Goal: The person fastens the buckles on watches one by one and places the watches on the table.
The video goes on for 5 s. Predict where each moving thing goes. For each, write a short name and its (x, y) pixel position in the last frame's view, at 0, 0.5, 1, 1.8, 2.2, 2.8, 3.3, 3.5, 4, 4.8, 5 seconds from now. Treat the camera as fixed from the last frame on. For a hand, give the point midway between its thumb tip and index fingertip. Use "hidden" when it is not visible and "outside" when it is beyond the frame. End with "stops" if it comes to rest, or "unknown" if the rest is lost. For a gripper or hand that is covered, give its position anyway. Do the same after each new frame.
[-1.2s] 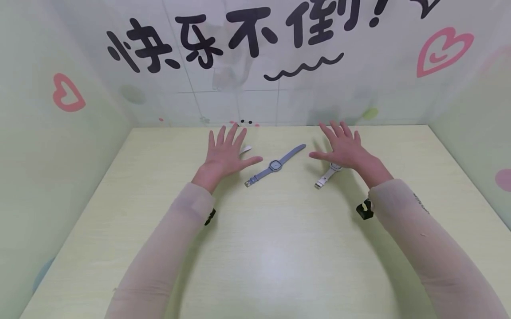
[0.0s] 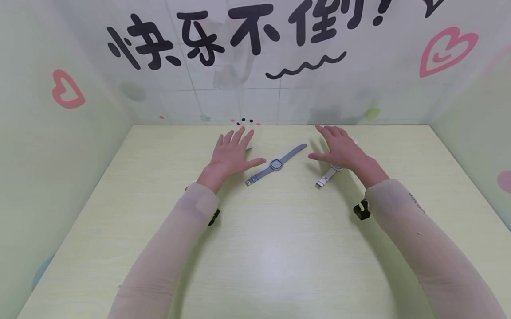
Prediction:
left hand: (251, 145) (253, 147) (256, 148) (263, 153) (264, 156) (265, 160) (266, 160) (266, 161) (267, 162) (269, 166) (269, 167)
right hand: (306, 141) (304, 144) (302, 146) (296, 148) (293, 150) (291, 151) (289, 152) (288, 154) (288, 156) stops

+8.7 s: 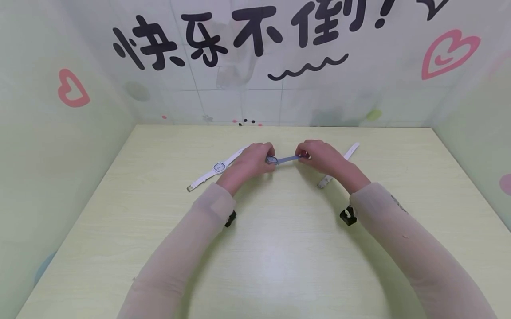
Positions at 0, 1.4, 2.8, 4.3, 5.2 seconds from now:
left hand: (267, 162) (265, 152) (257, 150) (255, 159) (257, 151)
right hand: (291, 160) (284, 171) (275, 180) (276, 175) (278, 168)

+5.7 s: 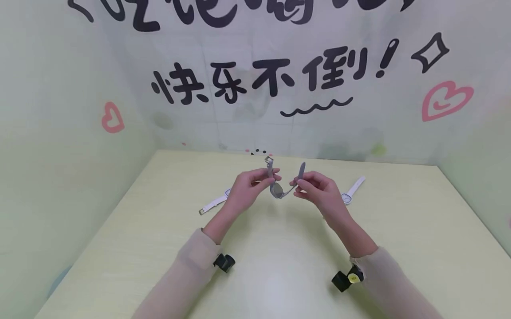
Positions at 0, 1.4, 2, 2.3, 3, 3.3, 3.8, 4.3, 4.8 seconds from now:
blue-gray strap watch: (276, 190) (280, 184) (283, 188) (283, 190) (285, 196) (286, 198) (282, 199) (278, 199) (277, 197)
left hand: (270, 174) (268, 159) (274, 162) (275, 167) (278, 176) (280, 178) (278, 181) (275, 183) (276, 185)
right hand: (288, 180) (289, 169) (286, 173) (285, 174) (284, 181) (284, 183) (282, 185) (279, 184) (277, 183)

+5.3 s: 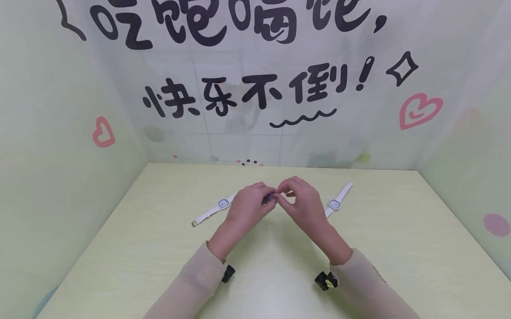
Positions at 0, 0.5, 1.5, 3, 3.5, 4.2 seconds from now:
left hand: (269, 196) (269, 199) (264, 206) (262, 201) stops

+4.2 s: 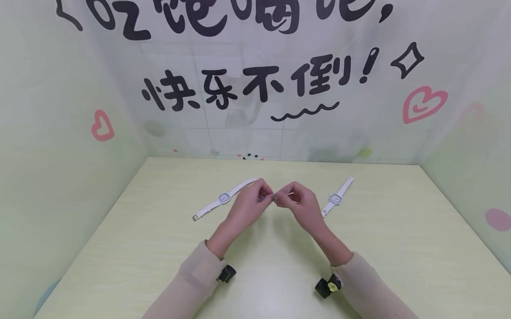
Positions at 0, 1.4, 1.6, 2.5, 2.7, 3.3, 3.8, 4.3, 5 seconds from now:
blue-gray strap watch: (271, 198) (269, 200) (269, 200) (269, 199) (269, 199) (269, 200) (269, 202) (276, 207) (275, 209)

